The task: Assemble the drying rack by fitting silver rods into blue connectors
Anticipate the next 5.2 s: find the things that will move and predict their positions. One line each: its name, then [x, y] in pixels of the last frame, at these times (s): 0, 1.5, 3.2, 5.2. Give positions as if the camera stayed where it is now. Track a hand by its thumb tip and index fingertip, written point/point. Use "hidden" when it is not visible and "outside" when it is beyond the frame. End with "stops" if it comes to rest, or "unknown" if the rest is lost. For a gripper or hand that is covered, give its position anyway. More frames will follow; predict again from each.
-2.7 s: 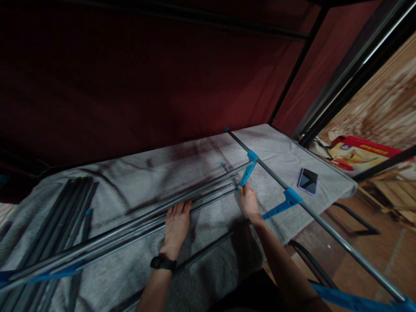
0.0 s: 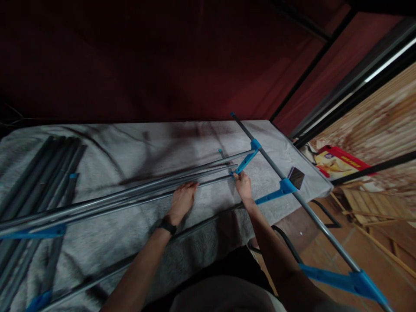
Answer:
silver rod: [156, 192] [157, 193] [157, 190] [169, 190]
left hand: [195, 191]/[200, 186] [215, 224]/[221, 220] [202, 222]/[204, 213] unknown
right hand: [236, 175]/[235, 177] [252, 207]/[249, 204] [254, 212]/[256, 206] [174, 200]/[171, 201]

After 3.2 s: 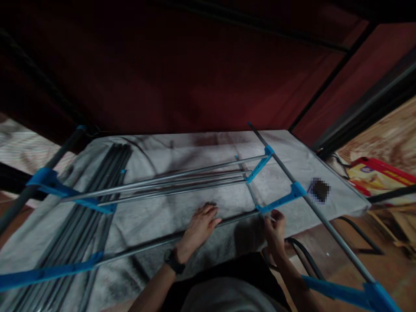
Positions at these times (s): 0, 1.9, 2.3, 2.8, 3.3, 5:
silver rod: [182, 186] [190, 189] [191, 189] [190, 188] [183, 190] [190, 188]
right hand: [268, 217]/[271, 211] [194, 198]/[191, 198] [193, 198]/[190, 199] [193, 198]/[188, 199] [199, 198]/[191, 197] [254, 176]/[253, 177]

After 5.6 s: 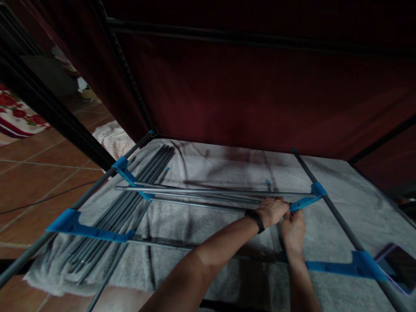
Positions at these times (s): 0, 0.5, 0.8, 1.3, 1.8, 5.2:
drying rack frame with blue connectors: [304, 203] [304, 203] [300, 201] [299, 200] [300, 198] [294, 205]
silver rod: [214, 199] [213, 199] [210, 198] [210, 199] [209, 200] [205, 203]
left hand: [286, 213]/[285, 214] [286, 211]/[284, 211] [284, 209]/[283, 211] [286, 206]/[287, 208] [291, 204]/[294, 202] [282, 215]/[282, 212]
right hand: [287, 212]/[287, 211] [286, 211]/[286, 209] [285, 209]/[283, 205] [283, 210]/[283, 203] [284, 208]/[282, 203] [273, 219]/[270, 215]

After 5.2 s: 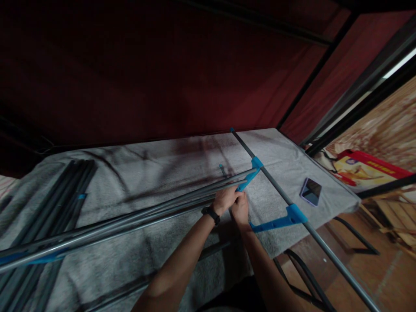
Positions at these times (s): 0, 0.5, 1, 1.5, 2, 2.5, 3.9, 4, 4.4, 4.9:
silver rod: [162, 217] [161, 217] [159, 217] [159, 217] [157, 217] [157, 217] [156, 216] [153, 218] [158, 217] [161, 215]
left hand: [241, 194]/[241, 190] [240, 192]/[240, 187] [239, 195]/[239, 189] [238, 194]/[239, 192] [238, 193]/[237, 195] [237, 192]/[237, 193] [239, 193]/[238, 191] [239, 193]/[238, 192] [239, 195]/[238, 194] [192, 215]/[200, 200]

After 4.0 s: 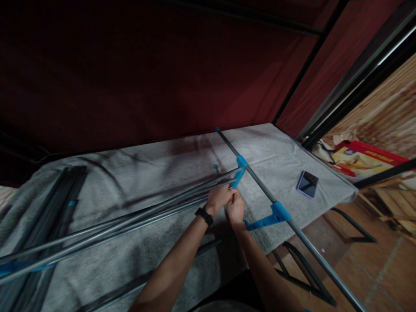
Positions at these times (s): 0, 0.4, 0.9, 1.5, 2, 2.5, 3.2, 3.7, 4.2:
drying rack frame with blue connectors: [238, 177] [241, 176] [240, 177] [238, 178] [239, 179] [230, 186] [229, 189] stops
silver rod: [150, 218] [154, 218] [157, 215] [147, 222] [147, 222] [155, 218] [160, 212] [162, 215] [162, 216]
left hand: [234, 190]/[234, 188] [234, 192]/[234, 190] [187, 214]/[195, 198] [206, 253]/[212, 246] [204, 249]/[208, 241] [63, 272]/[53, 280] [18, 273]/outside [52, 268]/[42, 261] [46, 260]/[44, 259]
right hand: [232, 195]/[228, 194] [230, 197]/[229, 195] [230, 193]/[230, 193] [227, 219]/[229, 202] [214, 224]/[207, 213] [166, 227]/[148, 225] [131, 234]/[125, 226] [124, 237]/[126, 234] [124, 233]/[121, 231]

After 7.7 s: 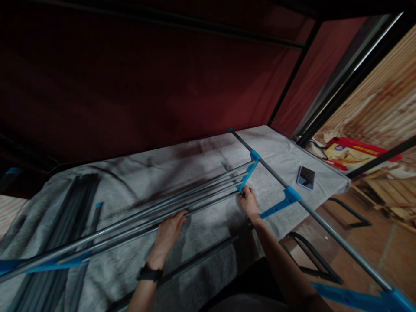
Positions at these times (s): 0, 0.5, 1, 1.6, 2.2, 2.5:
left hand: [183, 219]/[187, 213] [182, 218]/[188, 210] [211, 205]/[217, 198] [238, 193]/[237, 189] stops

